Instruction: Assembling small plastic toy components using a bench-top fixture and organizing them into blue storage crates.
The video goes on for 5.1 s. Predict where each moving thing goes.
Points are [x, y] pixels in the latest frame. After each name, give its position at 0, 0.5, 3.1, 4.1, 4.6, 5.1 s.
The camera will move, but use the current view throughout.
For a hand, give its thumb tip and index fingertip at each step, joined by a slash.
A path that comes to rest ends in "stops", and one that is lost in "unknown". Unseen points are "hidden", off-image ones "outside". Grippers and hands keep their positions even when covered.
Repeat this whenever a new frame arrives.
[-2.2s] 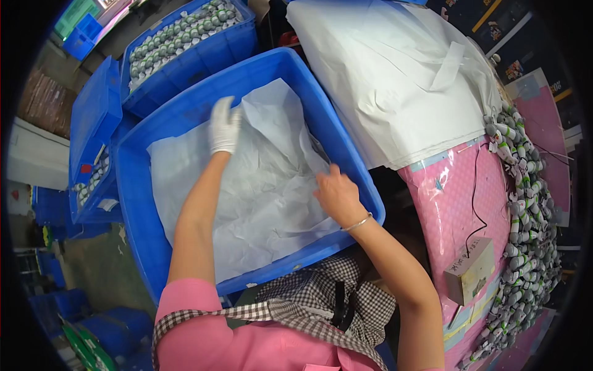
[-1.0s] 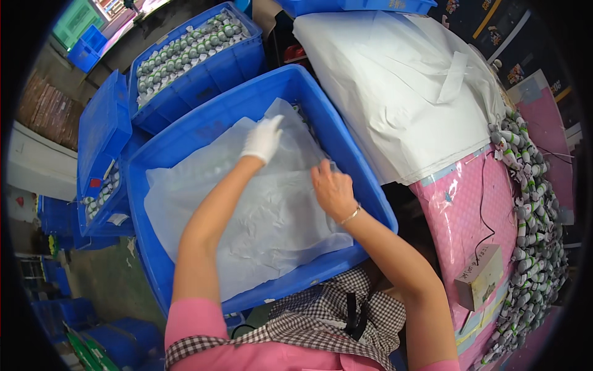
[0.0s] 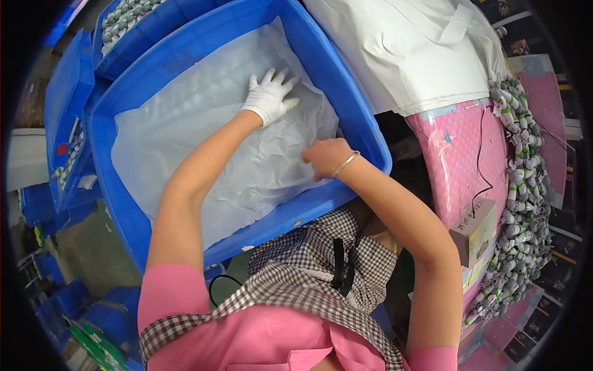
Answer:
white liner sheet: [227, 139] [220, 150] hidden hidden [180, 146] [180, 146]
left hand: [294, 101]/[293, 78] [261, 115]/[260, 92] [485, 123]/[502, 118] [463, 324]/[462, 324] outside outside
right hand: [318, 177]/[319, 164] [322, 164]/[329, 159] [402, 311]/[411, 308] [288, 314]/[285, 310] [258, 269]/[261, 264] [266, 229]/[267, 226]

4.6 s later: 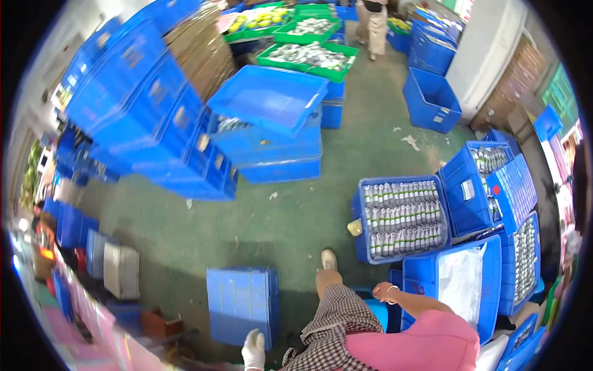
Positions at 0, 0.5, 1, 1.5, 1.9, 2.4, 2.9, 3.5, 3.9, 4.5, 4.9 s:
left hand: [261, 335]/[256, 331] [249, 225]/[248, 229] [333, 133]/[333, 139] [369, 112]/[368, 113] [423, 92]/[420, 95] [466, 115]/[463, 117] [496, 144]/[495, 145] [492, 154]/[490, 155] [490, 154]/[489, 158] [488, 160]/[481, 161] [492, 154]/[487, 158]
right hand: [375, 294]/[375, 297] [386, 303]/[387, 304] [361, 230]/[365, 230] [421, 176]/[418, 180] [472, 160]/[468, 159] [478, 155]/[474, 160] [481, 144]/[484, 149] [483, 142]/[485, 146] [485, 142]/[487, 147] [489, 134]/[492, 139] [480, 146]/[480, 149]

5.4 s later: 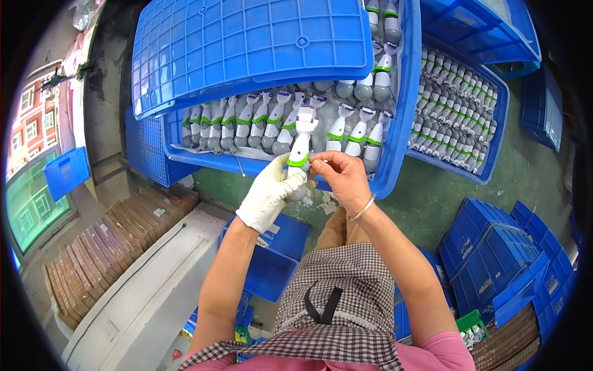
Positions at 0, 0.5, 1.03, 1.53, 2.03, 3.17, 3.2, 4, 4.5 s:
white, green and grey toy: [300, 153] [303, 164] [320, 172] [316, 166] [309, 164] [242, 154] [236, 156] [317, 132] [307, 131]
white, green and grey toy: [289, 128] [289, 128] [289, 128] [289, 128] [289, 128] [289, 128] [289, 128] [289, 128] [275, 116]
left hand: [304, 173]/[301, 156] [312, 185]/[300, 161] [307, 192]/[303, 166] [314, 188]/[301, 157] [293, 178]/[293, 149] [273, 161]/[256, 146] [272, 159]/[254, 145] [316, 141]/[310, 124] [295, 133]/[283, 126]
right hand: [314, 162]/[309, 158] [316, 164]/[312, 161] [318, 164]/[313, 154] [320, 160]/[315, 154] [331, 163]/[323, 150] [351, 169]/[343, 161] [355, 168]/[349, 161] [377, 163]/[373, 158] [366, 164]/[361, 157]

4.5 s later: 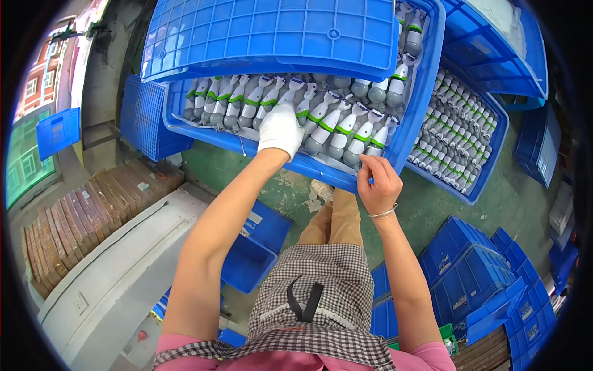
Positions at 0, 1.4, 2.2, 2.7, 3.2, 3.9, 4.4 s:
white, green and grey toy: [285, 102] [252, 130] [287, 103] [271, 104] stops
white, green and grey toy: [235, 102] [235, 102] [235, 102] [235, 102] [235, 100] [210, 115] [233, 99]
left hand: [301, 123]/[290, 114] [249, 132]/[260, 117] [300, 121]/[293, 106] [210, 108]/[209, 104] [241, 94]/[237, 81] [215, 115]/[216, 102] [245, 103]/[236, 94]

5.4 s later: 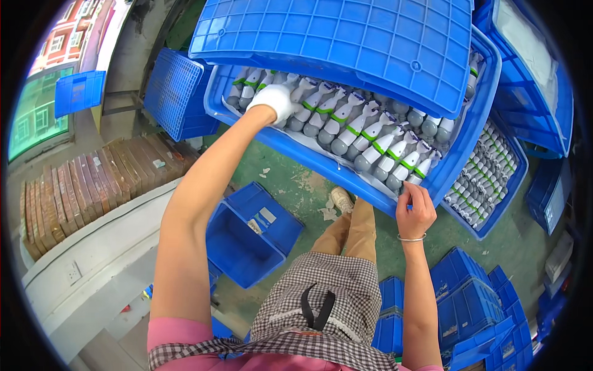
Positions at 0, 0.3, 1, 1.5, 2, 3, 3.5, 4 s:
white, green and grey toy: [250, 88] [250, 88] [255, 95] [231, 115] [248, 95] [264, 89] [254, 89] hidden
left hand: [298, 105]/[292, 93] [294, 102]/[292, 95] [269, 89]/[263, 72] [247, 99]/[237, 111] [265, 105]/[261, 93] [278, 91]/[271, 89] [233, 122]/[235, 118] [197, 148]/[201, 146]
right hand: [410, 190]/[408, 183] [410, 191]/[408, 184] [410, 190]/[409, 185] [412, 189]/[410, 184] [415, 190]/[414, 184] [404, 149]/[404, 144] [347, 168]/[354, 165] [364, 178]/[368, 181]

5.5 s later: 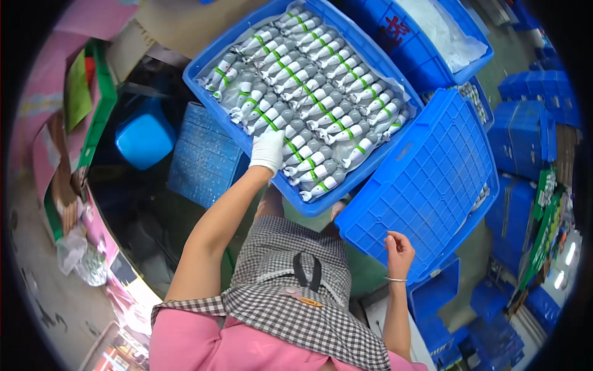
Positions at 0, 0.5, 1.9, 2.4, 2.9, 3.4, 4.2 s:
white, green and grey toy: [289, 133] [289, 133] [291, 132] [288, 127] [287, 111] stops
white, green and grey toy: [269, 118] [269, 118] [274, 115] [260, 107] [262, 118] [273, 123] [276, 130]
left hand: [277, 142]/[280, 138] [280, 143]/[282, 137] [279, 130]/[281, 119] [270, 117]/[264, 107] [266, 126]/[265, 118] [271, 136]/[274, 116] [273, 141]/[278, 121]
right hand: [386, 236]/[385, 233] [295, 201]/[294, 197] [288, 133]/[306, 128] [284, 129]/[300, 128] [291, 136]/[303, 124] [285, 122]/[291, 117] [288, 132]/[296, 125]

